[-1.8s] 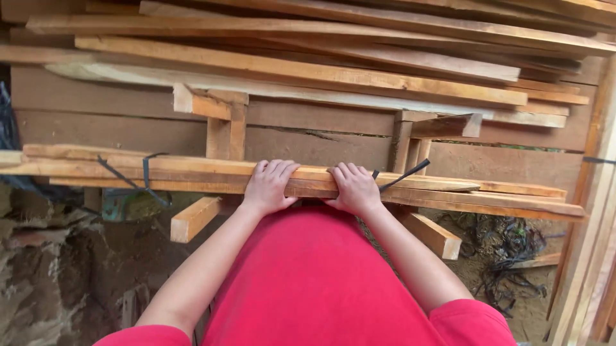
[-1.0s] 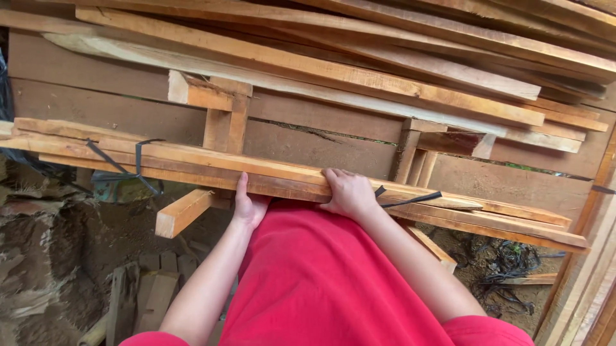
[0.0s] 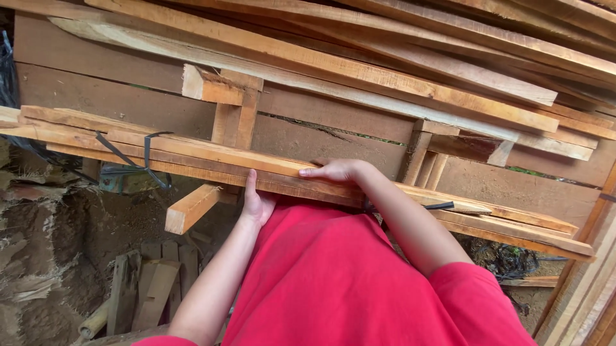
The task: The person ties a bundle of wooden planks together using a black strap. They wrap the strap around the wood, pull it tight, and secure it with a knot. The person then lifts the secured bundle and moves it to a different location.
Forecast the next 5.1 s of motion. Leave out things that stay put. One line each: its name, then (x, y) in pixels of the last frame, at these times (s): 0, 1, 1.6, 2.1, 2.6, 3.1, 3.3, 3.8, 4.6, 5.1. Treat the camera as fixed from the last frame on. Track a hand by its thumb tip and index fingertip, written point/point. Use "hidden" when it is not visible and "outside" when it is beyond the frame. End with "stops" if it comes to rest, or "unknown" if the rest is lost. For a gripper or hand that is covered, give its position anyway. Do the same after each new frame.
bundle of wooden planks tied with black straps: (292, 178) (277, 169) (274, 169) (264, 170) (291, 178) (297, 175) (297, 175) (296, 176) (295, 142) (291, 147)
left hand: (249, 169)/(263, 164) (150, 199)/(173, 195) (138, 142)/(172, 133) (160, 185)/(173, 188) (270, 164)/(294, 171) (271, 163)/(290, 165) (282, 160)/(298, 164) (248, 159)/(264, 164) (240, 126)/(256, 131) (229, 142)/(241, 142)
right hand: (299, 171)/(312, 165) (209, 160)/(219, 142) (154, 152)/(183, 131) (223, 159)/(237, 149) (326, 185)/(339, 172) (327, 185)/(337, 170) (330, 181)/(338, 169) (343, 207)/(340, 173) (335, 150)/(344, 140) (351, 148)/(362, 137)

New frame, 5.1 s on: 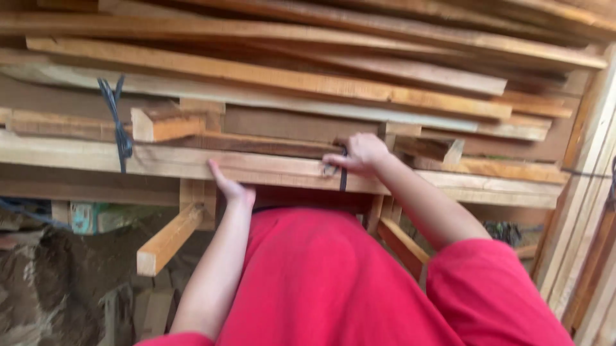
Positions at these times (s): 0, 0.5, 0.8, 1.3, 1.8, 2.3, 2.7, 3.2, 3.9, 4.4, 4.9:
bundle of wooden planks tied with black straps: (269, 163) (269, 160) (268, 159) (269, 157) (268, 164) (298, 200) (408, 293) (547, 323) outside outside outside
left hand: (207, 165)/(220, 162) (204, 154)/(218, 151) (203, 155)/(216, 149) (201, 151)/(217, 147) (199, 155)/(214, 150) (199, 196)/(220, 174) (339, 331)/(343, 242) (559, 344)/(532, 296) outside/(615, 274) outside outside
right hand: (326, 160)/(336, 147) (342, 180)/(349, 146) (339, 176)/(347, 145) (336, 174)/(347, 152) (336, 179)/(350, 162) (406, 234)/(416, 201) (543, 336)/(543, 295) outside outside (567, 339)/(548, 323) (599, 314)/(558, 302)

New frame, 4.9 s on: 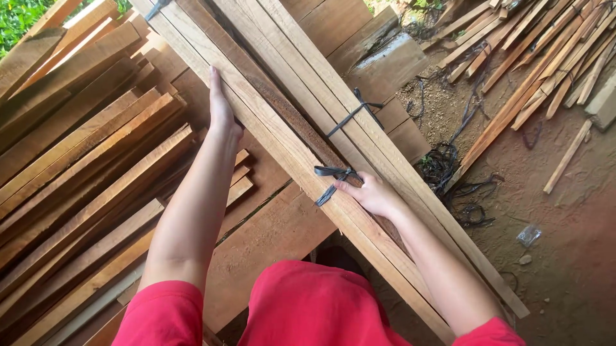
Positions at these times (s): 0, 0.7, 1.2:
bundle of wooden planks tied with black straps: (279, 130) (277, 116) (280, 115)
left hand: (213, 70)/(223, 77) (217, 48)/(222, 59) (238, 57)/(233, 75)
right hand: (336, 183)/(351, 187) (335, 172)/(340, 177) (341, 177)/(346, 163)

